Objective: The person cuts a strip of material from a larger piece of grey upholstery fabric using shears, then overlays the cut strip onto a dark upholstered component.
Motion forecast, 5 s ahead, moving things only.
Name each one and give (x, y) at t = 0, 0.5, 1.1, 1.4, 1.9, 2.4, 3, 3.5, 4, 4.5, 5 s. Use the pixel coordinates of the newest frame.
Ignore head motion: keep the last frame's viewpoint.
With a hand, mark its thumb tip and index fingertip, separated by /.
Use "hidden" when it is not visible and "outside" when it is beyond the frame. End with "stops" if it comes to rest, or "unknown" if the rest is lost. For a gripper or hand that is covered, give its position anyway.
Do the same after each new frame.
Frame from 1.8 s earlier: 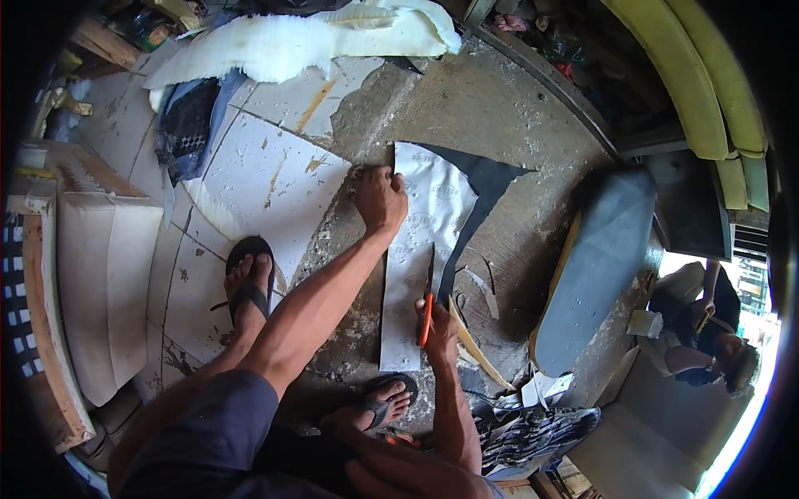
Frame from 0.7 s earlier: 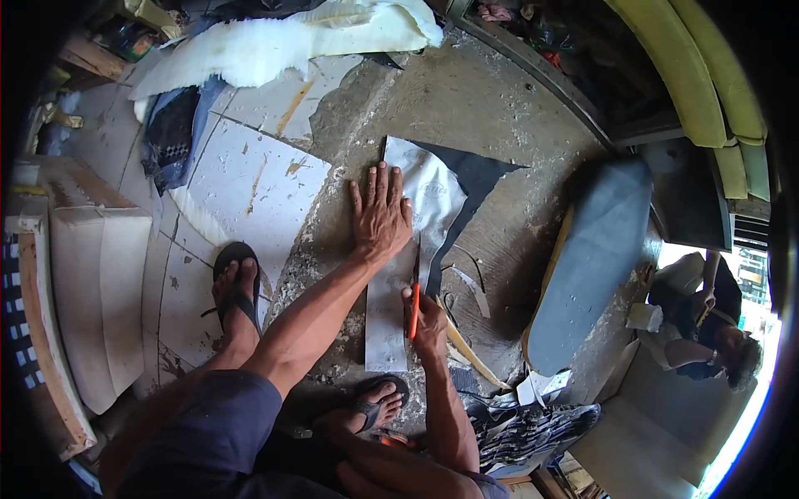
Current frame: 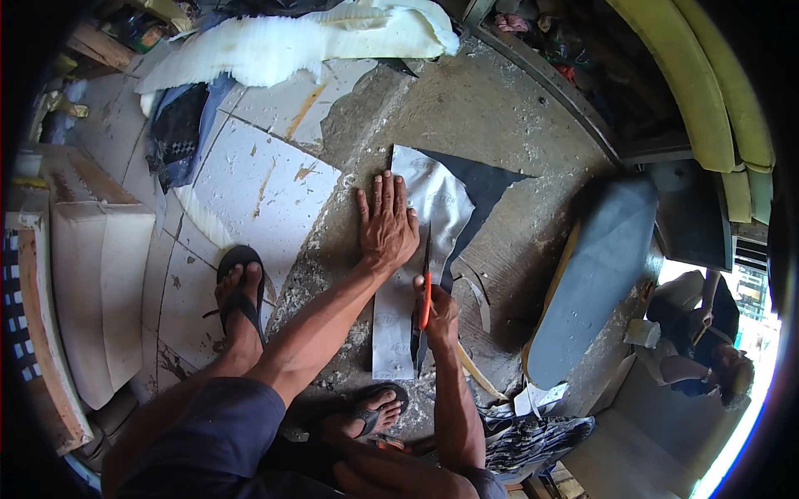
orange-handled shears: (427, 274) (429, 262) (433, 252) (439, 246) (436, 240) (437, 222) (436, 206) (437, 195) (438, 167) (460, 352) (397, 408)
black and grey fabric piece: (462, 197) (462, 197) (462, 197) (462, 197) (462, 197) (464, 188) (458, 170) (461, 157) (468, 142) (531, 151) (531, 151)
left hand: (411, 211)/(396, 176) (416, 214)/(408, 180) (416, 215)/(406, 181) (417, 217)/(407, 182) (417, 217)/(406, 180) (415, 217)/(406, 180) (418, 219)/(406, 185) (424, 222)/(414, 188) (416, 218)/(406, 183) (412, 224)/(416, 194) (381, 365)/(389, 363)
right hand: (417, 280)/(418, 303) (420, 270)/(421, 297) (423, 259)/(433, 280) (428, 255)/(444, 256) (426, 251)/(450, 261) (428, 232)/(449, 230) (432, 219)/(452, 209) (436, 204)/(454, 192) (435, 168)/(459, 177) (453, 364)/(460, 364) (393, 416)/(401, 414)

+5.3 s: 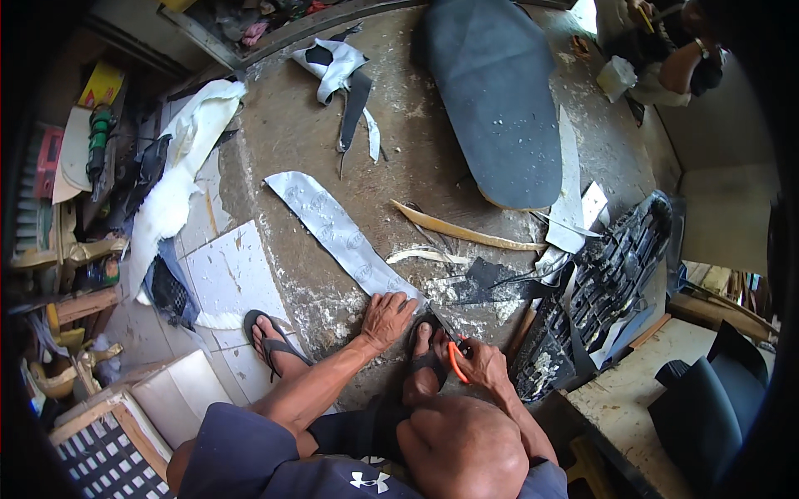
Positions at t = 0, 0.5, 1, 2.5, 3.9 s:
orange-handled shears: (451, 341) (457, 338) (446, 325) (433, 320) (424, 313)
left hand: (410, 312)/(413, 304) (422, 309)/(420, 302) (422, 314)/(420, 308) (408, 308)/(404, 304) (352, 259)/(345, 266)
right hand: (451, 352)/(466, 348) (453, 350)/(471, 347) (437, 334)/(455, 340) (426, 332)/(445, 332) (417, 322)/(440, 321)

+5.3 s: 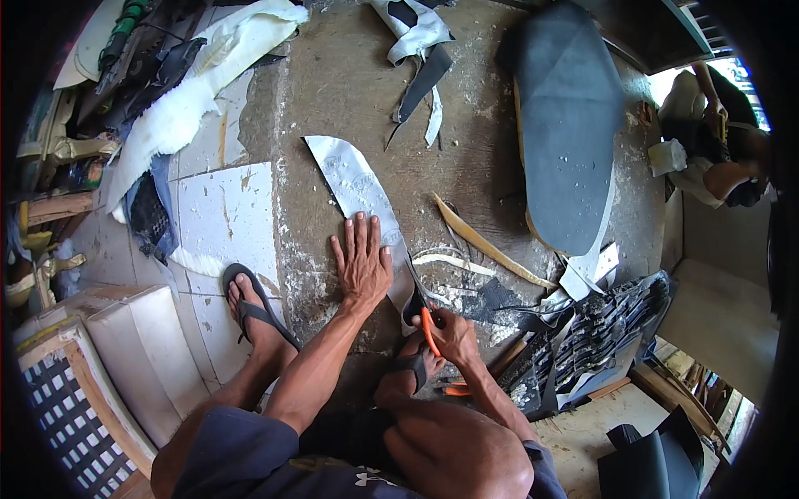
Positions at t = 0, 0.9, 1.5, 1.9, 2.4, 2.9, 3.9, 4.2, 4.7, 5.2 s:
orange-handled shears: (423, 307) (416, 290) (414, 281) (410, 277) (407, 275) (406, 272) (409, 276) (407, 275) (408, 276) (408, 267)
left hand: (386, 249)/(373, 217) (384, 250)/(371, 217) (387, 251)/(373, 218) (362, 216)/(342, 205) (340, 183)/(330, 188) (333, 188)/(323, 187) (345, 188)/(328, 184) (342, 189)/(329, 185) (372, 200)/(360, 179) (373, 201)/(359, 179)
right hand: (417, 319)/(435, 322) (407, 302)/(426, 299) (403, 291)/(422, 293) (401, 289)/(419, 292) (400, 286)/(419, 290) (398, 283)/(416, 291) (400, 285)/(419, 291) (400, 285)/(419, 291) (400, 285)/(418, 291) (396, 276)/(417, 280)

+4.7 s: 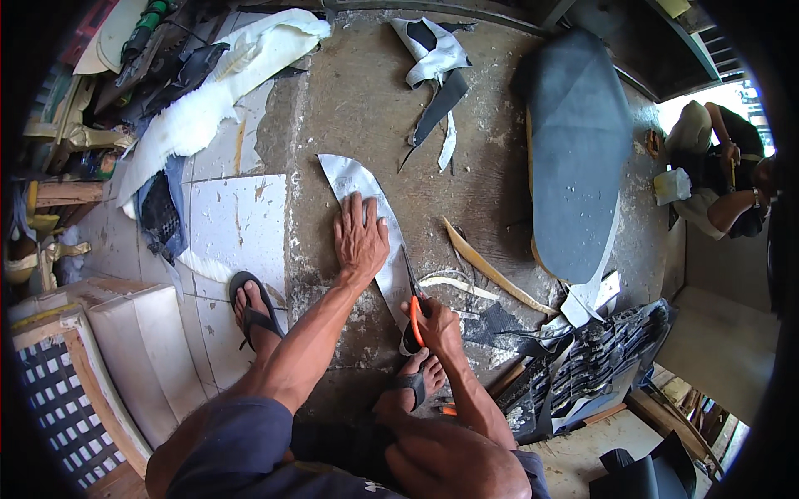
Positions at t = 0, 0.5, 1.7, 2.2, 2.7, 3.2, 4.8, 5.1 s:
orange-handled shears: (413, 296) (414, 287) (403, 259) (403, 249) (401, 246) (399, 236) (403, 216) (419, 252)
long thin fabric trimming: hidden (419, 269) (418, 249) (423, 246) (426, 249) hidden hidden (433, 221)
left hand: (382, 220)/(372, 198) (383, 220)/(371, 197) (380, 219)/(369, 196) (380, 217)/(369, 194) (381, 214)/(369, 190) (378, 214)/(355, 176) unknown
right hand: (405, 305)/(422, 311) (402, 296)/(421, 300) (394, 272)/(416, 278) (391, 258)/(415, 262) (390, 255)/(414, 263) (389, 247)/(414, 250) (393, 227)/(419, 223) (412, 263)/(436, 256)

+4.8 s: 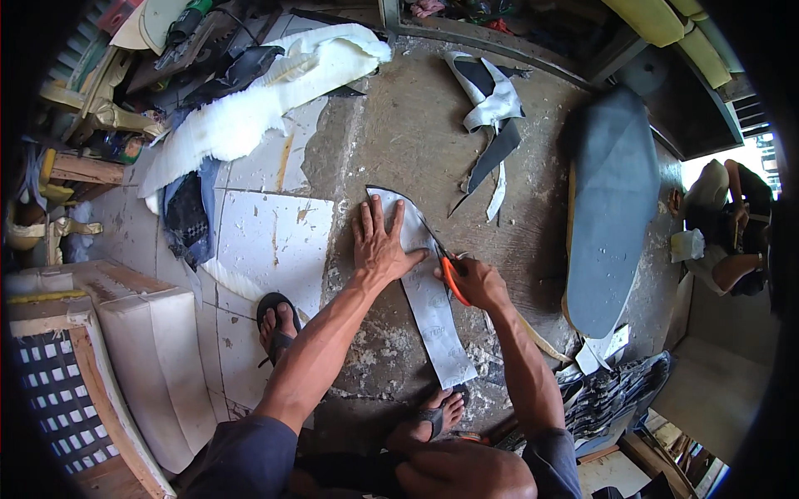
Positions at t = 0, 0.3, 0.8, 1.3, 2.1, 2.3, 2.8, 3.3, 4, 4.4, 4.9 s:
orange-handled shears: (444, 259) (456, 297) (448, 284) (516, 295) (460, 296) (456, 293) (441, 286) (436, 279) (437, 271) (441, 273) (445, 265)
long grey fabric strip: hidden (424, 290) (424, 288) (423, 286) (421, 287) (422, 286) (415, 284) (413, 282) stops
long thin fabric trimming: hidden (473, 268) (476, 272) (496, 264) (489, 261) stops
right hand: (436, 271)/(457, 267) (449, 307)/(470, 301) (438, 296)/(453, 297) (510, 293)/(517, 291) (453, 309)/(463, 305) (450, 310)/(462, 303) (435, 296)/(449, 302) (425, 289)/(441, 298) (428, 280)/(439, 291) (432, 280)/(441, 293) (435, 271)/(446, 288)

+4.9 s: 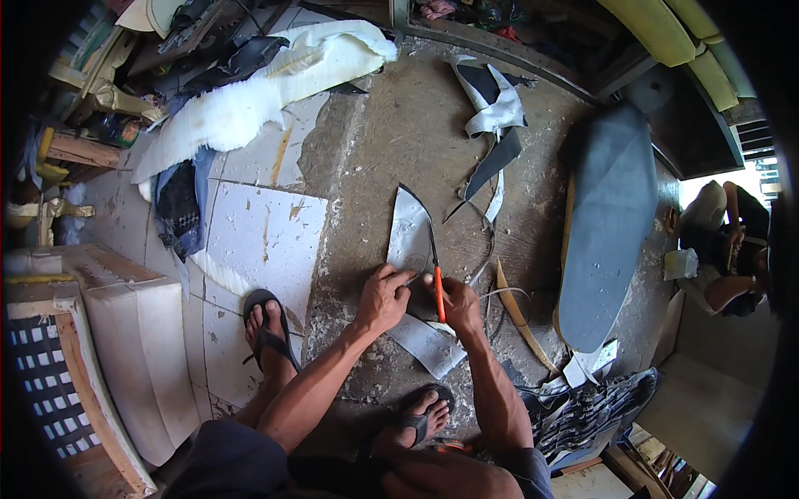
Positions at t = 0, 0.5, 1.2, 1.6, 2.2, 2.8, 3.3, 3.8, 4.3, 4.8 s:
orange-handled shears: (437, 269) (445, 261) (454, 250) (456, 246) (481, 278) (463, 383) (457, 390) (483, 371) (492, 395) (491, 390)
long grey fabric strip: (401, 282) (400, 283) (401, 284) (401, 287) (399, 292) (388, 285) (387, 282) (407, 297) (427, 309) (426, 310)
left hand: (401, 287)/(413, 271) (403, 290)/(418, 277) (404, 298)/(416, 284) (403, 305)/(415, 293) (404, 300)/(412, 289) (433, 342)/(441, 333) (434, 343)/(437, 334) (453, 369)/(461, 354) (453, 406)/(457, 395) (436, 354)/(448, 334)
right hand: (426, 275)/(437, 293) (436, 270)/(449, 285) (444, 261)/(460, 263) (448, 259)/(463, 260) (471, 291)/(484, 295) (456, 392)/(462, 392) (450, 401)/(458, 398) (459, 377)/(468, 375) (467, 392)/(472, 391) (467, 391)/(472, 389)

